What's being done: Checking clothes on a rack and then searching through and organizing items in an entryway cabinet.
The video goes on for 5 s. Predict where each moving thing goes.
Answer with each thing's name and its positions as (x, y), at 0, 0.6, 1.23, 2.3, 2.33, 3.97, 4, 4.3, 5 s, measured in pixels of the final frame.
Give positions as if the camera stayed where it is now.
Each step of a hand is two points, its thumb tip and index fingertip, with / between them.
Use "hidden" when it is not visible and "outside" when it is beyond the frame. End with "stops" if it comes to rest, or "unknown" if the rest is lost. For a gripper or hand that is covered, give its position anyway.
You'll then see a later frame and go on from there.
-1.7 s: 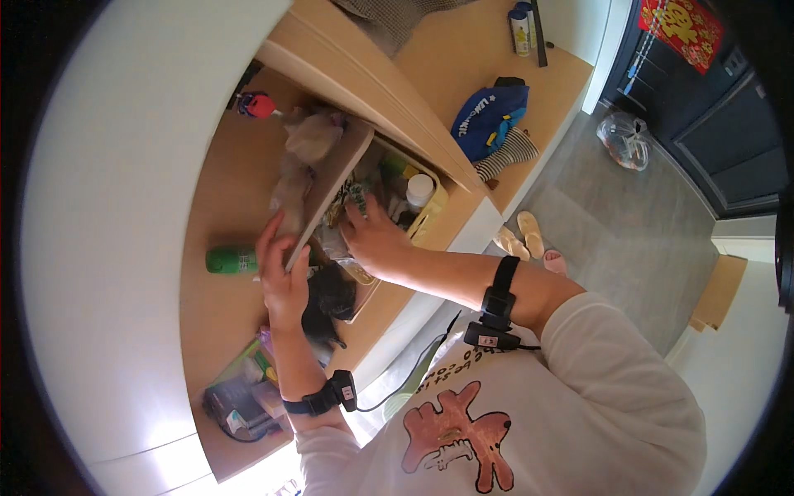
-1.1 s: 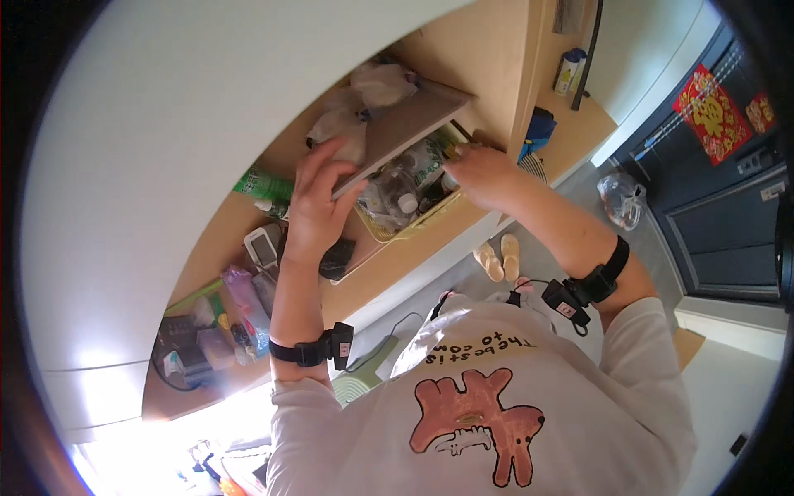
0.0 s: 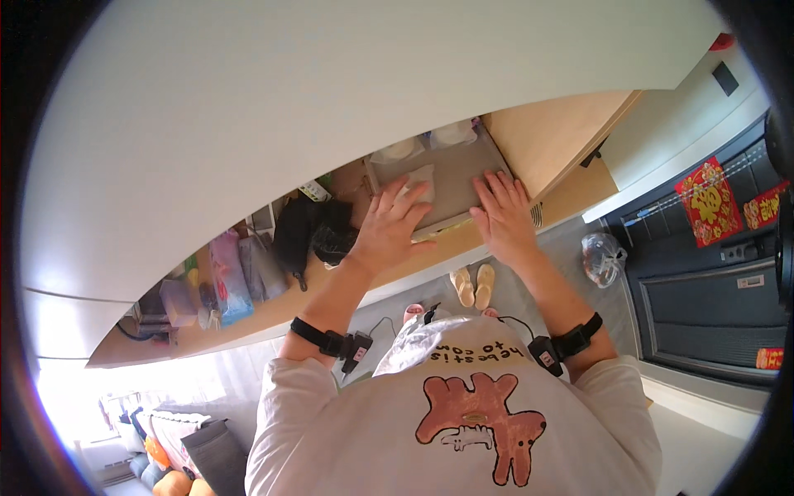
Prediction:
gray plastic basket lid: (440, 177) (429, 185) (428, 171) (428, 188) (427, 189) (426, 177) (427, 177) (421, 180) (422, 195)
left hand: (427, 239)/(428, 209) (439, 235)/(427, 191) (478, 210)/(480, 192) (407, 264)/(405, 253) (388, 264)/(384, 254) (409, 221)/(396, 174) (409, 221)/(397, 174) (415, 227)/(397, 184) (434, 239)/(397, 194)
right hand: (474, 211)/(480, 181) (478, 216)/(478, 182) (491, 189)/(485, 173) (488, 212)/(485, 193) (488, 215)/(484, 195) (431, 219)/(430, 192) (428, 215)/(430, 189) (444, 219)/(444, 191) (449, 199)/(458, 159)

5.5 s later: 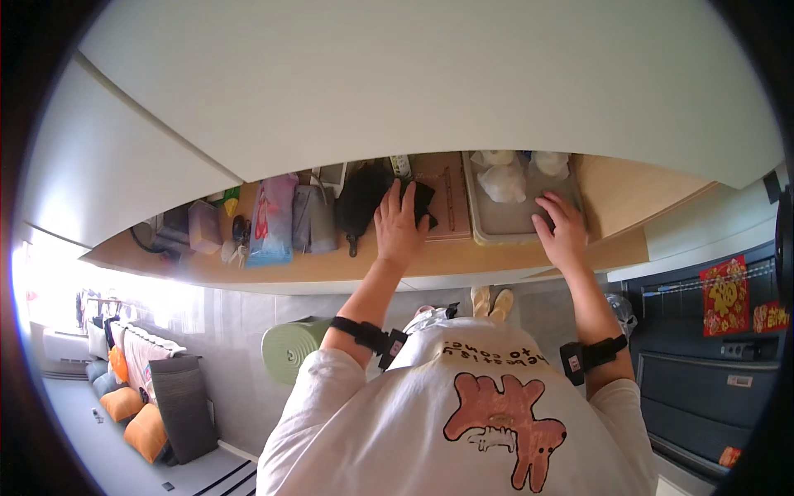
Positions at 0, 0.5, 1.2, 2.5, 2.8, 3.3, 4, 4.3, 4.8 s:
crumpled black cloth: (417, 202) (436, 201) (560, 195) hidden (538, 189) stops
black zippered case: (360, 201) (360, 201) (363, 199) (571, 185) (569, 189) (561, 203) stops
blood pressure monitor with gray cuff: (316, 211) (316, 211) (316, 211) (316, 211) (316, 211) (310, 208) (299, 212) (309, 212) (324, 213)
left hand: (427, 221)/(414, 189) (420, 211)/(419, 197) (372, 215)/(343, 190) (550, 205)/(530, 167) (473, 209)/(467, 188) (334, 226)/(308, 212) (302, 193)/(293, 179) (344, 179)/(333, 164) (321, 194)/(309, 174)
right hand: (535, 217)/(541, 199) (528, 225)/(536, 196) (539, 216)/(547, 185) (563, 227)/(581, 197) (551, 219)/(576, 183) (540, 226)/(552, 195) (515, 225)/(516, 211) stops

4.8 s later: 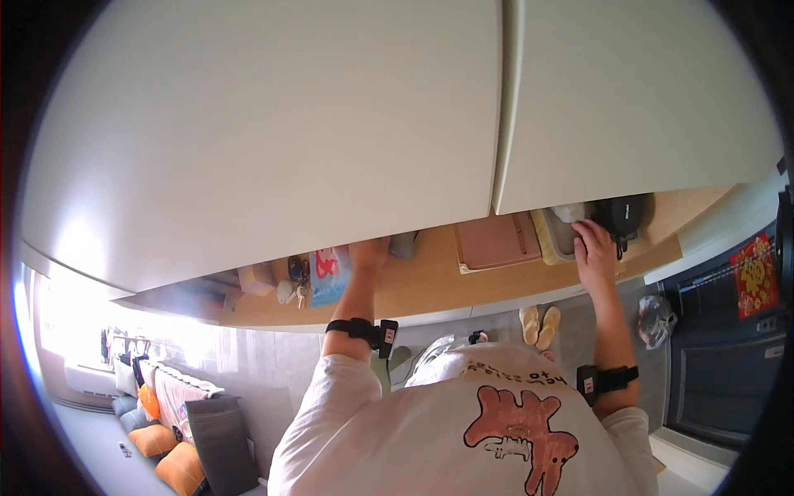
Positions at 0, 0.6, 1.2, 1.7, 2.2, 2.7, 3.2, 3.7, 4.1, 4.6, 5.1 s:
blood pressure monitor with gray cuff: (399, 246) hidden hidden hidden hidden hidden (401, 228) (493, 238) (612, 209) (591, 207) (568, 236)
left hand: (386, 227)/(372, 207) (359, 203)/(349, 196) (396, 225)/(393, 211) (367, 212)/(359, 199) (373, 210)/(363, 198) (385, 201)/(373, 189) (367, 202)/(357, 191) (450, 225)/(445, 199) (577, 188)/(556, 170) (572, 189)/(556, 173) (551, 223)/(518, 196)
right hand: (580, 240)/(578, 226) (579, 240)/(578, 224) (581, 241)/(578, 225) (583, 242)/(581, 225) (580, 243)/(580, 226) (579, 242)/(579, 225) (574, 241)/(576, 225) (578, 244)/(584, 220) (624, 231)/(624, 196) (604, 217)/(609, 194) (599, 246)/(603, 211)

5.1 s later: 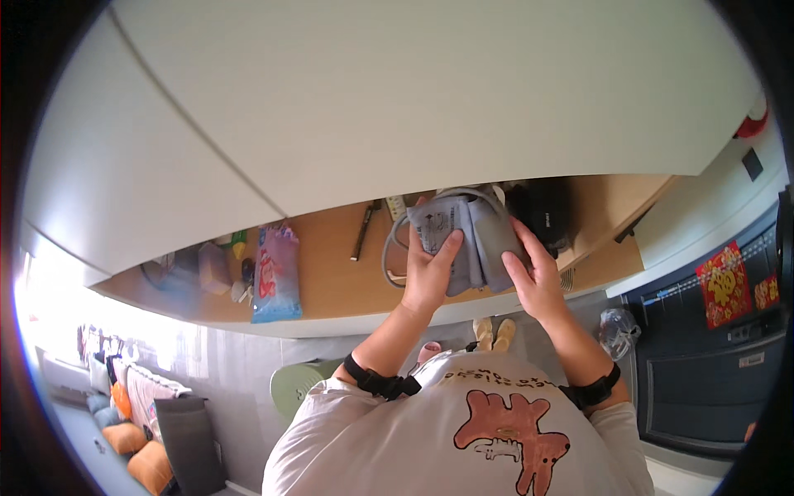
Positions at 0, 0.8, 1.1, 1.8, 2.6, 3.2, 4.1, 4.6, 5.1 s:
blood pressure monitor with gray cuff: (462, 242) (427, 247) (421, 250) (424, 240) (401, 255) (420, 250) (427, 238) stops
pink and blue mask packet: (277, 273) (277, 273) (277, 273) (277, 273) (318, 252) stops
left hand: (457, 231)/(432, 206) (429, 236)/(416, 226) (400, 255)/(383, 236) (405, 262)/(395, 240) (346, 267)/(316, 246) (394, 264)/(386, 243) (429, 212)/(420, 196) (399, 244)/(397, 216) (280, 195)/(262, 129)
right hand: (507, 253)/(515, 219) (436, 279)/(438, 244) (436, 280)/(432, 246) (439, 276)/(432, 247) (406, 261)/(400, 238) (444, 288)/(455, 262) (456, 205)/(466, 189) (445, 229)/(435, 212) (370, 157)/(284, 125)

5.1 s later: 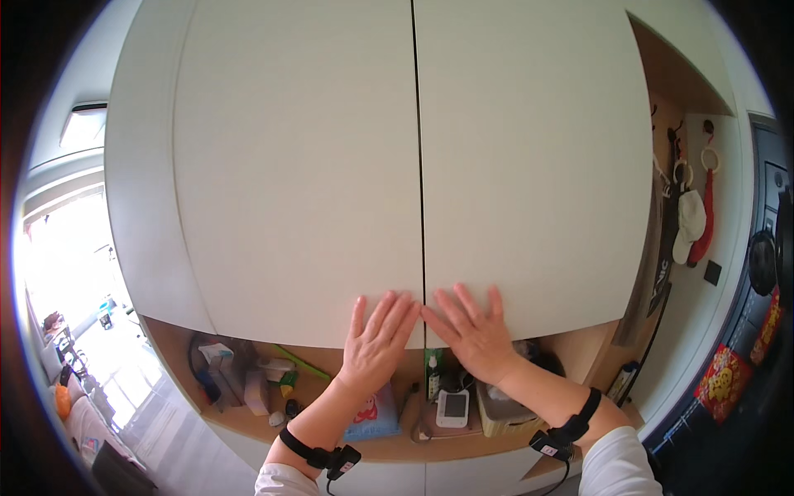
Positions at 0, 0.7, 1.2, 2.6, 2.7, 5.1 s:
white cabinet door, left-hinged: (298, 174) (283, 148) (211, 175) (107, 189) (112, 193) (82, 252)
white cabinet door, right-hinged: (540, 167) (551, 138) (640, 216) (707, 176) (713, 176) (695, 203)
left hand: (400, 342)/(412, 307) (412, 386)/(433, 364) (356, 454)/(368, 464) (114, 424)/(106, 407) (115, 421)/(108, 405) unknown
right hand: (451, 331)/(426, 308) (455, 382)/(441, 378) (539, 461)/(548, 475) (721, 392)/(729, 375) (723, 392)/(730, 377) unknown

